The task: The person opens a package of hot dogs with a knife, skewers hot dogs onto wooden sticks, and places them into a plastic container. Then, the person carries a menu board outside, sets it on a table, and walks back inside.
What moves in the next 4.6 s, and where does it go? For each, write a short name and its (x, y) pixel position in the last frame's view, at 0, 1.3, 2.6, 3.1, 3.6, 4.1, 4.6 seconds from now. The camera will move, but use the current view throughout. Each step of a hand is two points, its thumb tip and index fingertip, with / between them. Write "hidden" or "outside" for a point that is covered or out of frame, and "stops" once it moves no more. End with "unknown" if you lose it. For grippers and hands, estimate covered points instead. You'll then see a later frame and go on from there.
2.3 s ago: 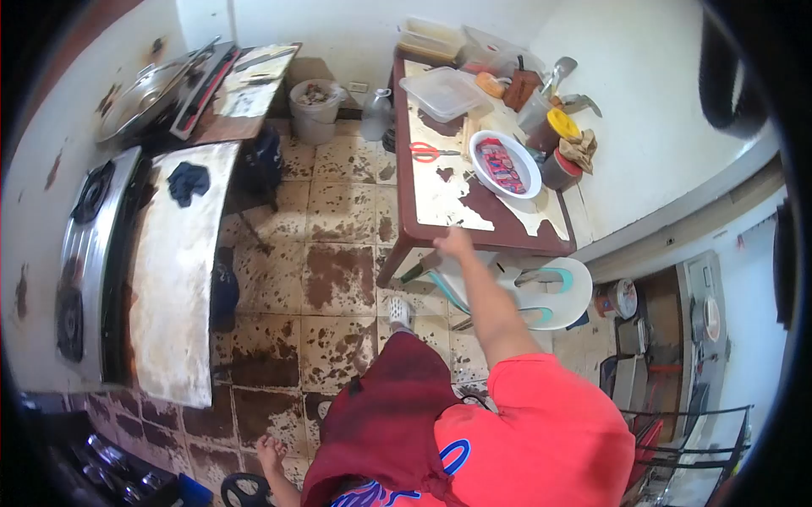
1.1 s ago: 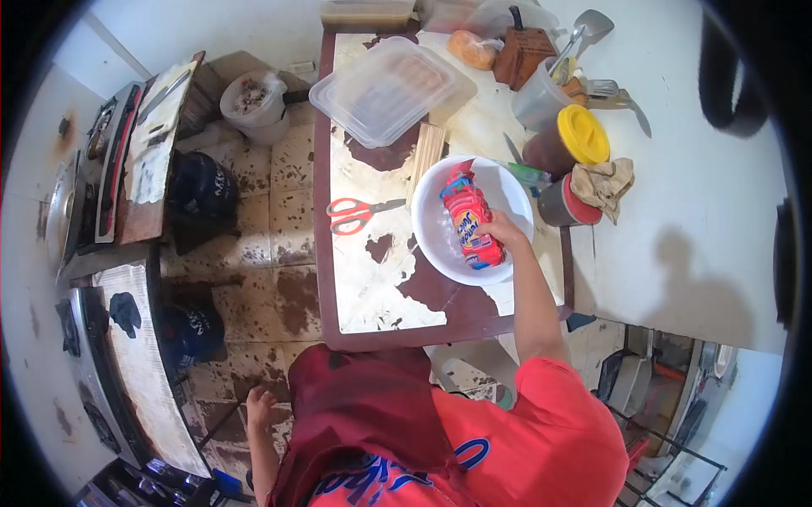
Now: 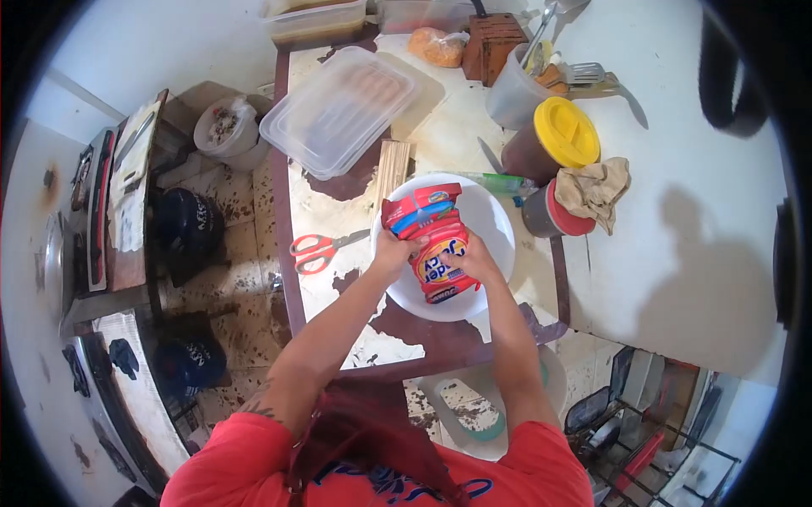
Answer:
red hot dog package: (433, 243) (417, 235) (449, 263) (448, 260) (440, 252) (441, 245) (447, 247)
blue-handled knife: (492, 160) (496, 164) (499, 286) (441, 313) (435, 298) (438, 290) (539, 253)
left hand: (428, 242)/(417, 226) (415, 241)/(396, 231) (419, 253)/(409, 239) (423, 270)/(448, 224) (417, 263)/(454, 227) (417, 260)/(454, 227) (425, 269)/(455, 227)
right hand: (440, 260)/(445, 230) (500, 195)/(509, 193) (483, 304)/(472, 310) (433, 339)/(439, 334) (421, 323)/(430, 321) (424, 305)/(433, 303) (522, 277)/(527, 279)

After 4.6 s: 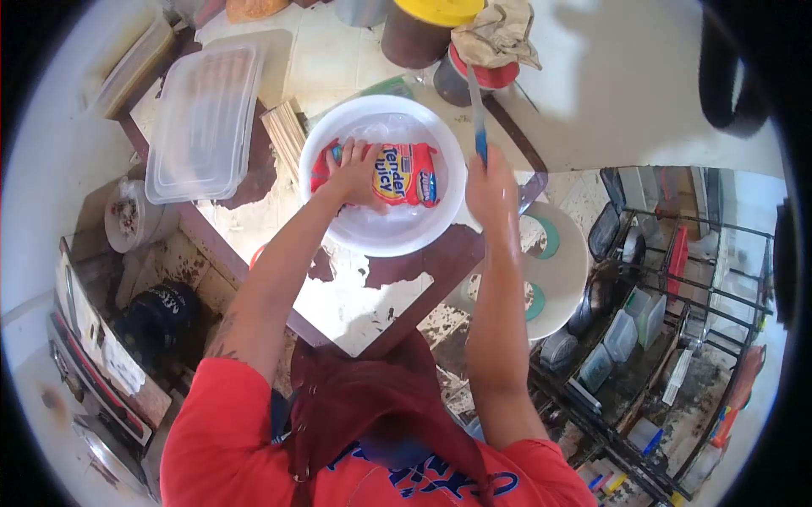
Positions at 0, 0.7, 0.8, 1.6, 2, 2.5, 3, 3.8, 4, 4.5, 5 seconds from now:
red hot dog package: (381, 174) (376, 173) (373, 175) (376, 187) (373, 186) (374, 181) (375, 185) (374, 194) (374, 203) stops
blue-handled knife: (478, 120) (467, 209) stops
left hand: (376, 203)/(377, 145) (385, 160)/(381, 154) (383, 159)/(379, 156) (381, 166)/(382, 157) (374, 162)/(380, 149) (381, 167)/(375, 151) (368, 207)/(363, 180) (361, 216)/(367, 185) (357, 221)/(369, 191) (358, 217)/(371, 193) (370, 208)/(376, 196)
right hand: (477, 156)/(482, 153) (403, 178)/(416, 171) (400, 177)/(411, 172) (417, 163)/(420, 162) (422, 162)/(426, 162) (395, 176)/(400, 159) (404, 189)/(392, 151) (400, 214)/(407, 172) (398, 227)/(408, 185) (389, 234)/(407, 188) (383, 235)/(390, 204)

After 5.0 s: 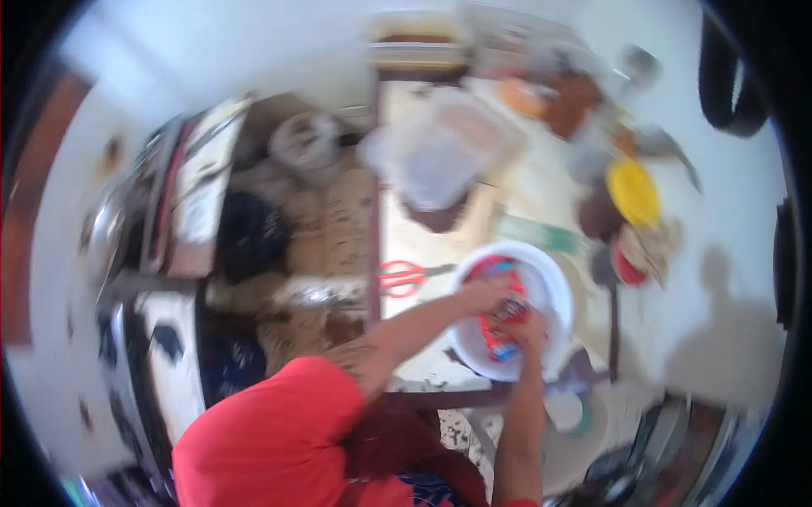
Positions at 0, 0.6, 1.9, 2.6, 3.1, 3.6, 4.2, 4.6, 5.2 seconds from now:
red hot dog package: (500, 305) (493, 302) (503, 174) stops
red hot dog: hidden hidden (380, 322) (369, 326) (322, 285) (241, 217) (249, 235) (340, 255) (370, 140)
bundle of wooden skewers: (480, 218) (480, 218) (479, 204) (430, 322) (443, 213) stops
steel cleaver: (212, 134) (212, 134) (212, 134) (212, 134) (212, 134) (212, 134) (310, 198) (416, 327) (429, 233)
clear plastic lid: (441, 148) (441, 148) (441, 148) (441, 148) (441, 148) (441, 148) (441, 148) (441, 148) (398, 85)
clear plastic container of skewered food: (448, 151) (448, 151) (448, 151) (448, 151) (448, 151) (448, 151) (448, 151) (448, 151) (403, 92)
left hand: (500, 303)/(508, 299) (493, 314)/(510, 294) (389, 329)/(385, 318) (380, 322)/(383, 321) (330, 278)/(333, 277) (237, 209)/(245, 211) (256, 227)/(259, 228) (352, 251)/(353, 250) (378, 133)/(375, 132)
right hand: (495, 327)/(513, 311) (500, 323)/(508, 314) (453, 228)/(458, 226) (412, 389)/(418, 388) (410, 370)/(418, 367) (219, 131)/(216, 121) (291, 225)/(301, 218) (390, 372)/(403, 367) (407, 119)/(410, 128)

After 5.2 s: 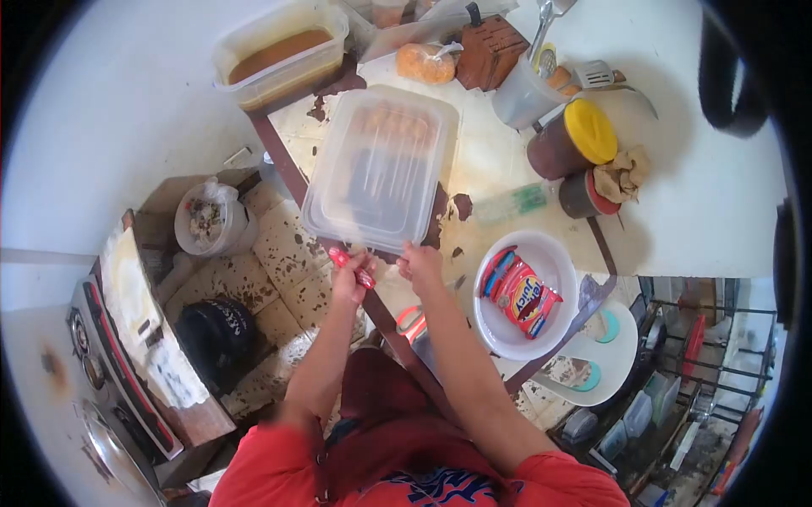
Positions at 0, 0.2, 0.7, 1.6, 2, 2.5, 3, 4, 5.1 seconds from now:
red hot dog: (351, 267) (357, 253) (302, 155) (343, 147) (371, 239) (466, 388) (479, 423) (447, 391) (447, 387)
clear plastic lid: (377, 169) (394, 168) (560, 204) (497, 167) stops
clear plastic container of skewered food: (382, 171) (379, 167) (386, 165) (416, 181) (428, 205) stops
left hand: (361, 257)/(355, 252) (365, 236)/(359, 231) (304, 165)/(305, 156) (355, 158)/(350, 147) (387, 236)/(381, 234) (470, 379)/(470, 366) (483, 418)/(488, 401) (438, 366)/(452, 367) (427, 368)/(438, 363)
right hand: (403, 241)/(406, 249) (458, 238)/(464, 235) (599, 302)/(600, 294) (540, 206)/(538, 210) (574, 304)/(572, 304) (491, 400)/(491, 398) (486, 399)/(488, 394) (504, 456)/(498, 450) (489, 459)/(482, 453)

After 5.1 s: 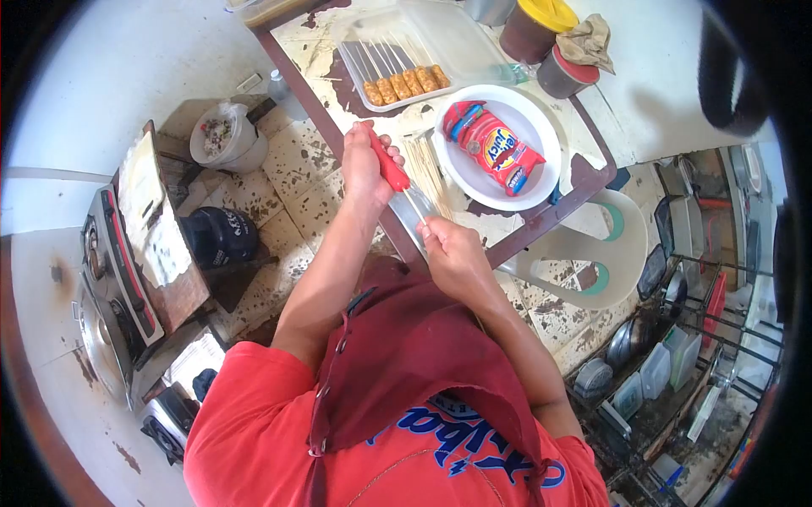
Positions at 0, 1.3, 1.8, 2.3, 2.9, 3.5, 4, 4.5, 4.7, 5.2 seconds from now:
red hot dog: (384, 158) (390, 154) (415, 170) (432, 197) (357, 170) (392, 198) (397, 201) (410, 184) (402, 190) (398, 194)
single wooden skewer: (416, 208) (413, 223) (431, 234) (440, 239) (363, 252) hidden hidden (385, 245) stops
steel cleaver: (411, 215) (411, 215) (411, 215) (411, 215) (413, 210) (441, 186) (437, 189) (462, 151) (470, 201) (443, 176)
left hand: (357, 127)/(371, 127) (369, 111)/(390, 112) (396, 122)/(417, 127) (423, 144)/(436, 147) (368, 198)/(370, 202) (385, 215)/(395, 221) (396, 199)/(405, 209) (389, 201)/(399, 215) (380, 202)/(388, 211) (394, 199)/(395, 201)
right hand: (430, 233)/(425, 234) (428, 259)/(423, 255) (438, 262)/(429, 262) (441, 251)/(431, 245) (439, 243)/(443, 230) (448, 228)/(445, 232) (455, 228)/(455, 218) (482, 198)/(477, 188) (486, 243)/(486, 233) (459, 218)/(458, 217)

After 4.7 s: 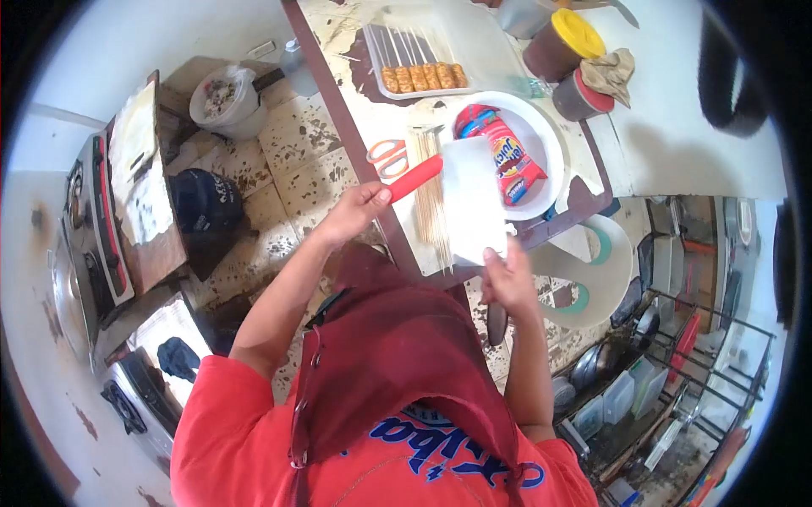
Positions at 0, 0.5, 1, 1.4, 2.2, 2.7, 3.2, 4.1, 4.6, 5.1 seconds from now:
red hot dog: (415, 179) (409, 181) (407, 176) (419, 180) (382, 54) (388, 23) (386, 20) (406, 25) stops
single wooden skewer: (378, 231) (378, 232) (377, 232) (381, 235) (376, 86) hidden hidden (405, 52) stops
steel cleaver: (473, 203) (454, 174) (458, 173) (477, 162) (420, 197) (431, 191) (423, 194) stops
left hand: (386, 187)/(391, 199) (400, 187)/(400, 189) (393, 185)/(394, 184) (392, 196)/(396, 204) (380, 69)/(385, 81) (386, 34)/(381, 37) (390, 30)/(384, 33) (515, 173)/(512, 169) (525, 173)/(522, 159) (528, 173)/(523, 158)
right hand: (487, 246)/(487, 236) (466, 217)/(464, 216) (469, 219)/(468, 212) (488, 207)/(485, 203) (439, 241)/(440, 219) (478, 246)/(473, 229) (498, 244)/(492, 239) (537, 239)/(533, 236) (559, 228)/(558, 226) (465, 264)/(464, 240)

